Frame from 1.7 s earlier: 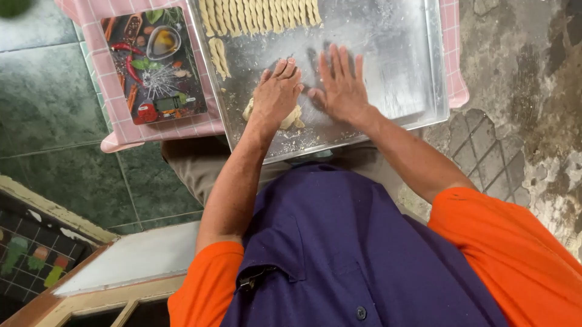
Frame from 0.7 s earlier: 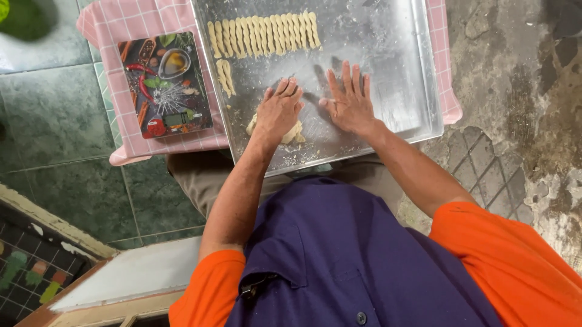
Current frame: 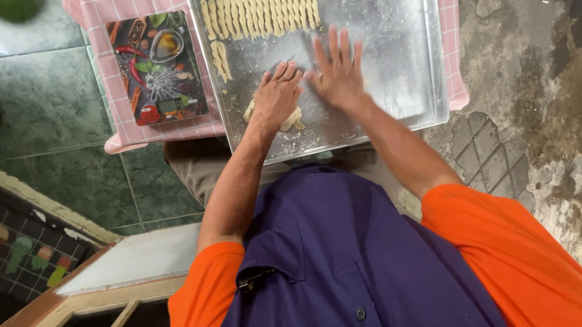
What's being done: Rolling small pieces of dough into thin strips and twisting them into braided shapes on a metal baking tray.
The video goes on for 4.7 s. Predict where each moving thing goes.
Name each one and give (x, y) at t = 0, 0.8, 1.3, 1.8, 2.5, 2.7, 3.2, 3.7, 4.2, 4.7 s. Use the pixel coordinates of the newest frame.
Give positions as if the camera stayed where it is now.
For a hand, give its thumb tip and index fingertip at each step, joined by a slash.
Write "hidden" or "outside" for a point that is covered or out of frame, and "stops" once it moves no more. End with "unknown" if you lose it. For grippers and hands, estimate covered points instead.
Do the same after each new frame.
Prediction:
thin dough strip for a twist: (365, 84) (329, 59) (337, 85) (338, 51) (338, 59) (338, 61) (364, 83) (342, 55) (343, 57) (345, 60)
left hand: (300, 89)/(302, 71) (301, 88)/(301, 73) (301, 88)/(301, 73) (300, 88)/(300, 73) (301, 88)/(302, 74) (300, 87)/(301, 73) (303, 80)/(304, 81) (301, 85)/(302, 84) (302, 79)/(304, 79) (296, 88)/(304, 76)
right hand: (302, 68)/(317, 34) (320, 41)/(331, 6) (337, 63)/(351, 26) (331, 5)/outside (318, 83)/(330, 45) (321, 27)/outside (308, 92)/(317, 56) (325, 5)/outside (314, 90)/(324, 54) (355, 0)/(349, 5)

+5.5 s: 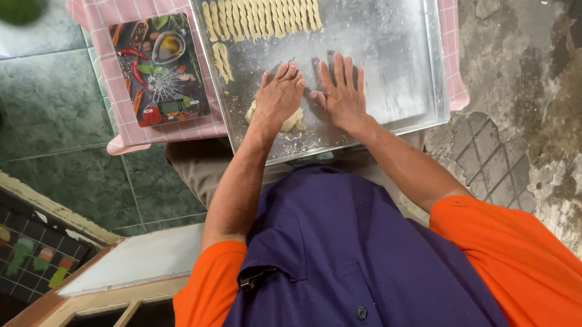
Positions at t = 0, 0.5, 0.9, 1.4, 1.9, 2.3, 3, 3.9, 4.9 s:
thin dough strip for a twist: (345, 56) (345, 52) (336, 50) (324, 87) (338, 45) (324, 75) (332, 82) (322, 79) (313, 93)
left hand: (300, 81)/(302, 76) (296, 89)/(301, 80) (297, 85)/(300, 73) (302, 80)/(302, 71) (301, 81)/(302, 71) (304, 80)/(303, 70) (325, 89)/(327, 70) (317, 89)/(324, 84) (300, 101)/(303, 90)
right hand: (311, 88)/(322, 56) outside/(360, 9) (339, 6)/outside (316, 88)/(331, 56) outside (317, 87)/(329, 49) (338, 81)/(336, 82) (337, 71)/(324, 71) (327, 92)/(321, 86)

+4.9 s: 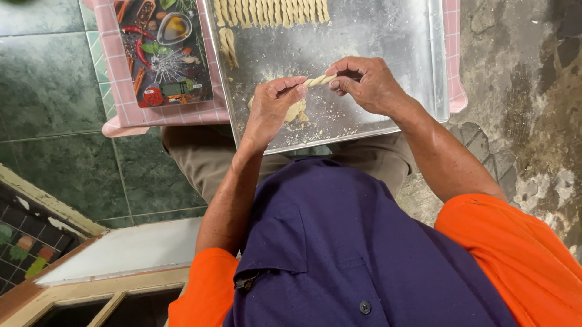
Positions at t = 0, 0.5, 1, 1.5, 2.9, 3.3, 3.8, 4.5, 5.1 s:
thin dough strip for a twist: (318, 81) (312, 78) (301, 78) (279, 64) (236, 44) stops
left hand: (305, 88)/(308, 78) (296, 91)/(296, 81) (288, 91)/(288, 82) (275, 82)/(275, 77) (244, 76)/(247, 73) (245, 77)/(247, 73) (248, 85)/(249, 80) (253, 85)/(251, 80) (261, 85)/(255, 89)
right hand: (332, 81)/(326, 75) (327, 78)/(321, 69) (314, 66)/(311, 67) (286, 49)/(285, 53) (232, 25)/(235, 28) (243, 28)/(238, 31) (247, 46)/(243, 54) (265, 66)/(248, 70) (279, 87)/(273, 85)

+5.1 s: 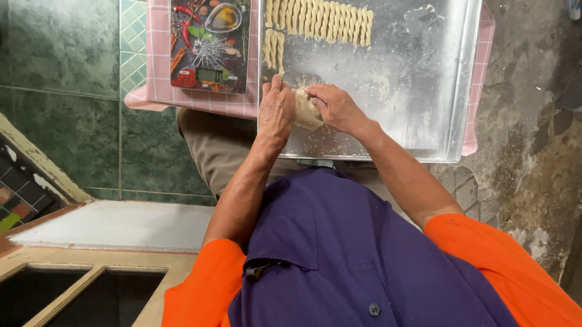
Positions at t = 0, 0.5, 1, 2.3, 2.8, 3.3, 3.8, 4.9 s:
left hand: (294, 93)/(287, 95) (291, 86)/(288, 79) (285, 92)/(288, 84) (286, 95)/(289, 93) (278, 92)/(280, 66) (288, 86)/(282, 67) (289, 88)/(280, 69) (288, 87)/(282, 76)
right hand: (312, 99)/(307, 96) (313, 100)/(309, 94) (305, 71)/(277, 69) (305, 80)/(283, 73) (309, 90)/(300, 89) (304, 85)/(297, 84) (307, 91)/(303, 95) (309, 72)/(282, 69)

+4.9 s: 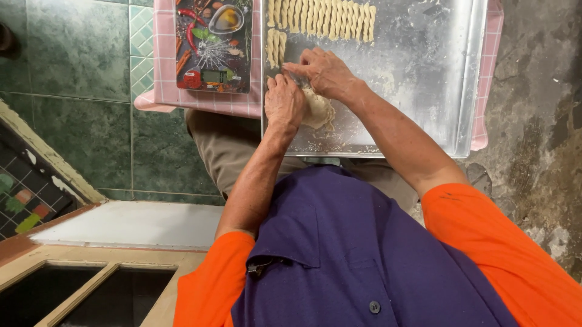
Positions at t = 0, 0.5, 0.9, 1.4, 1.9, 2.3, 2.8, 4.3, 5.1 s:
small dough piece: hidden hidden hidden hidden hidden hidden hidden (230, 63) (211, 45)
left hand: (292, 86)/(286, 76) (284, 95)/(288, 91) (282, 97)/(292, 97) (318, 96)/(322, 90) (315, 108)/(314, 106) (314, 119)/(319, 110) (314, 116)/(316, 111) (224, 61)/(229, 61) (179, 109)/(164, 104)
right hand: (312, 70)/(286, 69) (309, 73)/(286, 66) (312, 81)/(299, 81) (316, 98)/(318, 92) (329, 106)/(330, 103) (331, 110)/(328, 105) (335, 116)/(331, 113) (334, 104)/(332, 104) (339, 112)/(340, 104)

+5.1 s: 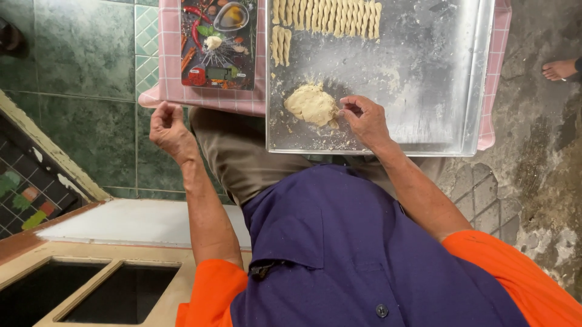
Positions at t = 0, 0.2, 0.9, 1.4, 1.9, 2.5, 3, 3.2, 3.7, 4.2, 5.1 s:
small dough piece: (213, 43) (213, 43) (213, 43) (213, 43) (297, 85) (313, 102) (245, 56) (218, 37) (215, 43) (215, 43) (221, 42)
left hand: (181, 106)/(166, 101) (170, 114)/(162, 113) (169, 71)/(167, 63) (216, 53)/(203, 34) (292, 87)/(296, 76) (322, 104)/(319, 94) (262, 66)/(263, 65) (221, 37)/(215, 29) (169, 30)/(170, 19) (183, 29)/(185, 21) (220, 40)/(219, 43)
right hand: (339, 109)/(341, 102) (340, 107)/(341, 106) (340, 111)/(342, 111) (334, 106)/(336, 105) (319, 99)/(322, 85) (320, 109)/(318, 103) (341, 93)/(344, 93) (347, 93)/(347, 93) (364, 86)/(358, 82) (371, 87)/(365, 86) (360, 89)/(354, 87)

